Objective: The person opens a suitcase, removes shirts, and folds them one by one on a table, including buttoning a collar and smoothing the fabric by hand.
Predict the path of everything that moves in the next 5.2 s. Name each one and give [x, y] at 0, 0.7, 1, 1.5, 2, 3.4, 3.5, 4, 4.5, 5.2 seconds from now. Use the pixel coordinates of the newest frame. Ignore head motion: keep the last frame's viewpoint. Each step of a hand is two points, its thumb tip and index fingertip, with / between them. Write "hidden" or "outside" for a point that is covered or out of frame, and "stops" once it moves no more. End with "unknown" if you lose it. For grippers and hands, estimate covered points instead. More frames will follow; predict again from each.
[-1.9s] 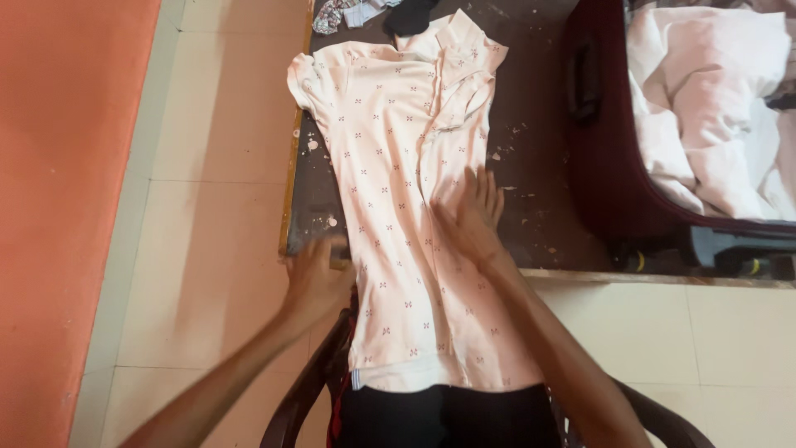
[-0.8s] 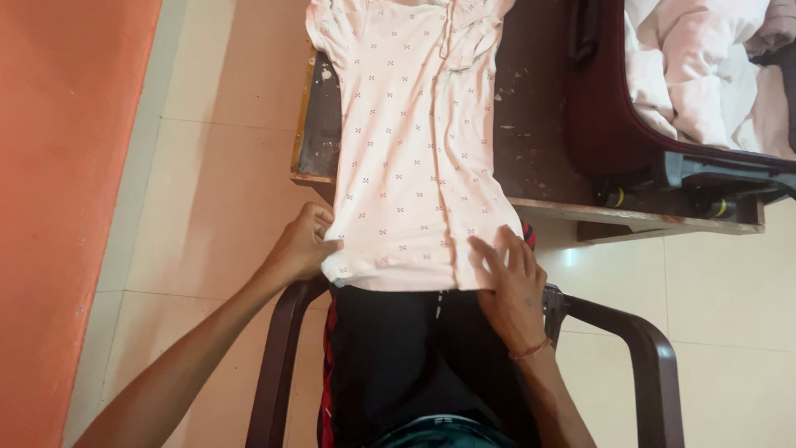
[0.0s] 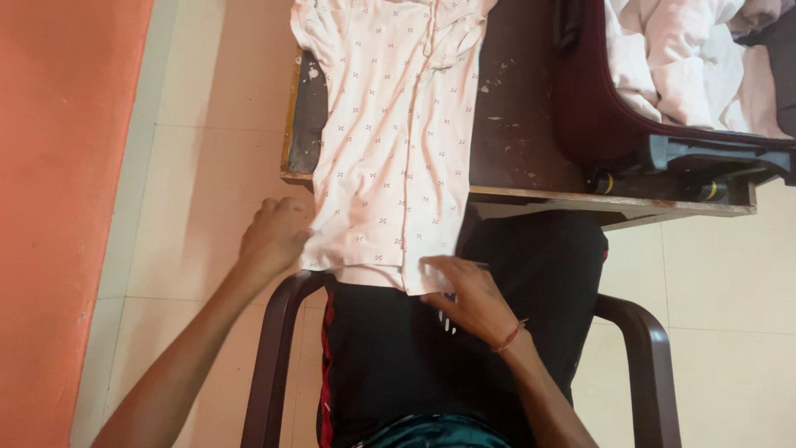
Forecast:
pale pink patterned polo shirt: [393, 124] [396, 127] [391, 128] [394, 135] [425, 138] [418, 137] [419, 140] [422, 163] [422, 159] [423, 147]
left hand: [314, 230]/[301, 209] [409, 262]/[386, 256] [403, 273]/[386, 260] [437, 289]/[431, 289] [522, 280]/[520, 257] [511, 262]/[498, 252] [509, 205]/[507, 196] [424, 45]/[423, 44] [432, 35]/[423, 39] [429, 40]/[427, 36]
right hand: [431, 295]/[423, 261] [479, 61]/[489, 57] [477, 32]/[486, 26] [481, 17]/[489, 15] outside [473, 136]/[505, 105] [469, 143]/[501, 113] [464, 101]/[466, 89] [447, 29]/[448, 26] [434, 43]/[438, 43]

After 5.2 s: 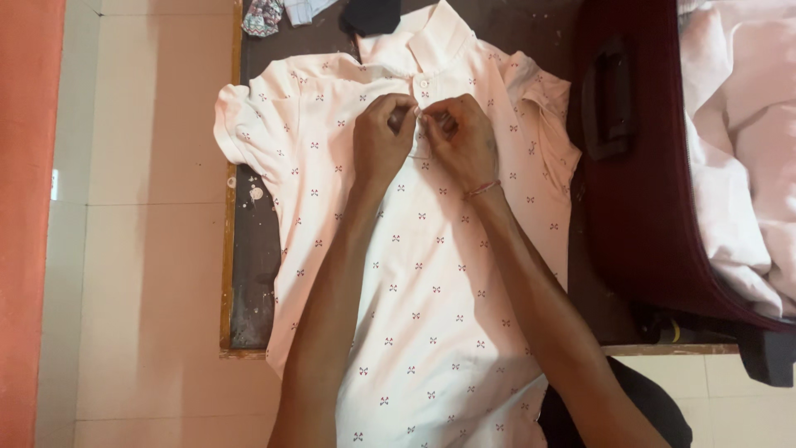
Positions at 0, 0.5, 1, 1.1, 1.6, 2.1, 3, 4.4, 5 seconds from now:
pale pink patterned polo shirt: [420, 255] [420, 257] [420, 257] [420, 258] [419, 259] [419, 252] [418, 240] [419, 233] [417, 232]
left hand: [415, 109]/[412, 104] [416, 112]/[410, 96] [418, 121]/[410, 96] [417, 122]/[411, 98] [414, 117]/[407, 97] [426, 76]/[410, 72] [420, 80]/[414, 79] [412, 75]/[409, 80] [412, 75]/[411, 83]
right hand: [423, 117]/[429, 116] [421, 121]/[429, 116] [422, 123]/[433, 119] [423, 123]/[433, 118] [423, 121]/[424, 116] [426, 119]/[428, 114] [428, 76]/[434, 74] [419, 86]/[429, 83] [423, 79]/[429, 76]

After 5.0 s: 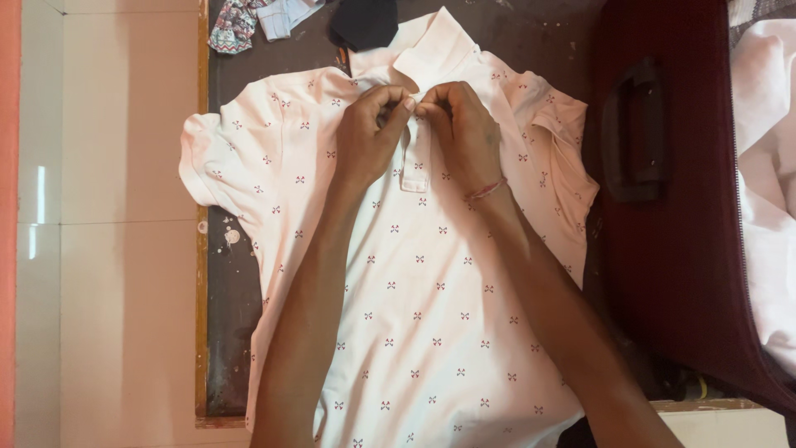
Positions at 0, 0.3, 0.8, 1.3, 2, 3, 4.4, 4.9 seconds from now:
pale pink patterned polo shirt: [418, 276] [417, 278] [414, 280] [418, 279] [413, 278] [413, 276] [418, 295] [433, 356]
left hand: [411, 101]/[410, 107] [410, 101]/[411, 101] [405, 102]/[407, 104] [415, 114]/[404, 92] [404, 118]/[383, 114] [327, 96]/[328, 62] [303, 261]/[271, 200] outside
right hand: [423, 105]/[430, 102] [421, 101]/[432, 98] [434, 97]/[431, 71] [414, 109]/[433, 90] [472, 103]/[472, 84] [469, 85]/[469, 57] [487, 207]/[506, 148] outside/[538, 392]

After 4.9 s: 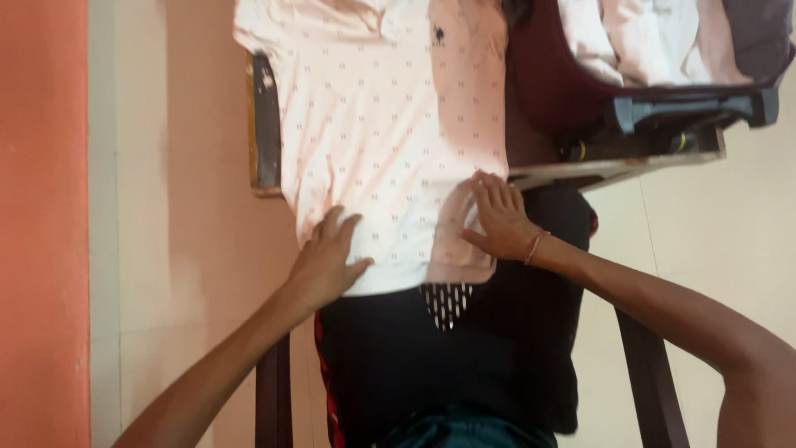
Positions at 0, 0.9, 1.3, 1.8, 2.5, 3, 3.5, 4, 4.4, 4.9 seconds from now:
pale pink patterned polo shirt: [396, 124] [392, 121] [392, 121] [391, 117] [402, 128] [406, 134] [409, 133] [406, 140] [410, 143] [414, 148]
left hand: [370, 265]/[356, 217] [345, 268]/[334, 238] [356, 281]/[346, 259] [345, 256]/[335, 247] [368, 280]/[371, 270] [360, 310]/[352, 270] [321, 286]/[333, 267] [351, 306]/[332, 298] [399, 255]/[382, 259] [385, 106]/[368, 80]
right hand: [461, 235]/[474, 181] [461, 235]/[469, 230] [487, 231]/[482, 219] [519, 183]/[510, 175] [540, 234]/[527, 228] [537, 265]/[545, 250] [536, 263]/[545, 249] [544, 264]/[543, 248] [540, 231]/[550, 226] [660, 74]/[649, 76]

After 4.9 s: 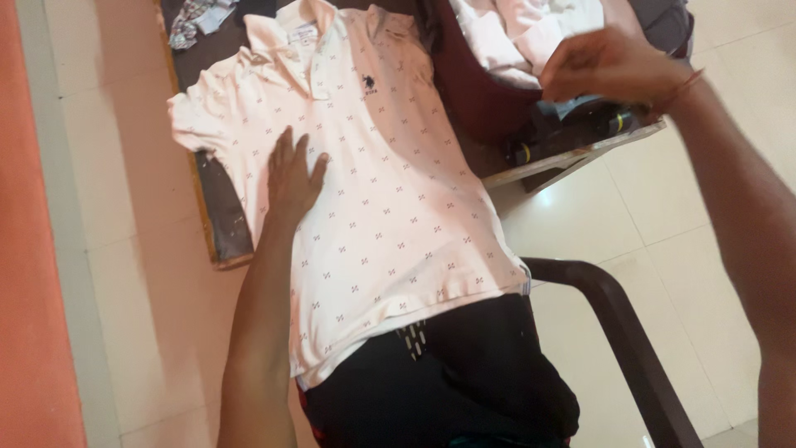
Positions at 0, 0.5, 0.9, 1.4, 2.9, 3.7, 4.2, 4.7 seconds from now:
folded white shirt: [615, 41] [615, 41] [612, 22] [603, 31] [533, 37] stops
navy blue garment: hidden hidden hidden hidden [590, 14] [581, 19] outside [579, 15]
left hand: [323, 157]/[303, 136] [313, 148]/[284, 125] stops
right hand: [552, 82]/[546, 84] [622, 38]/[643, 32] [608, 49]/[643, 34] [622, 17]/[634, 6] [588, 61]/[613, 40] [578, 60]/[605, 50] [592, 20]/[623, 3] [582, 11]/[604, 9]

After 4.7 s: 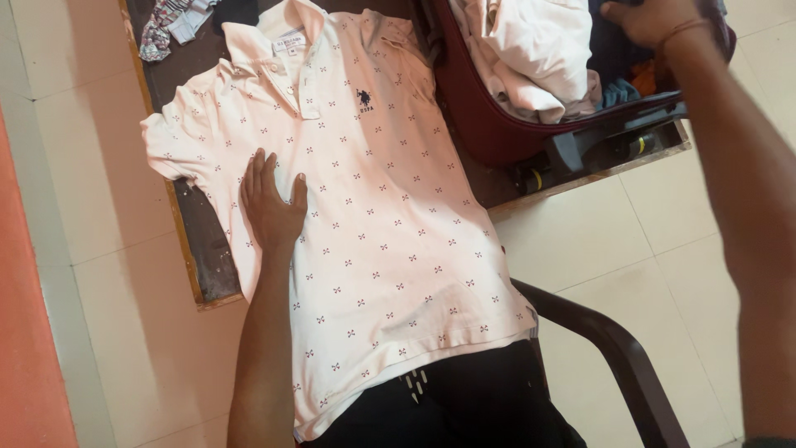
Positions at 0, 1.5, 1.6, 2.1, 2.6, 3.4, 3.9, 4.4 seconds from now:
folded white shirt: [545, 44] [534, 39] [608, 34] [702, 11] [588, 107] [411, 258] [393, 267] [348, 294]
navy blue garment: [614, 44] [629, 114] stops
left hand: [301, 179]/[273, 156] [298, 181]/[271, 158] [298, 181]/[271, 158] [301, 182]/[274, 160] [350, 173]/[356, 156] [355, 251]/[382, 229] [358, 270]/[385, 247] [345, 335]/[301, 290]
right hand: [605, 14]/[630, 9] [560, 13]/outside outside outside unknown

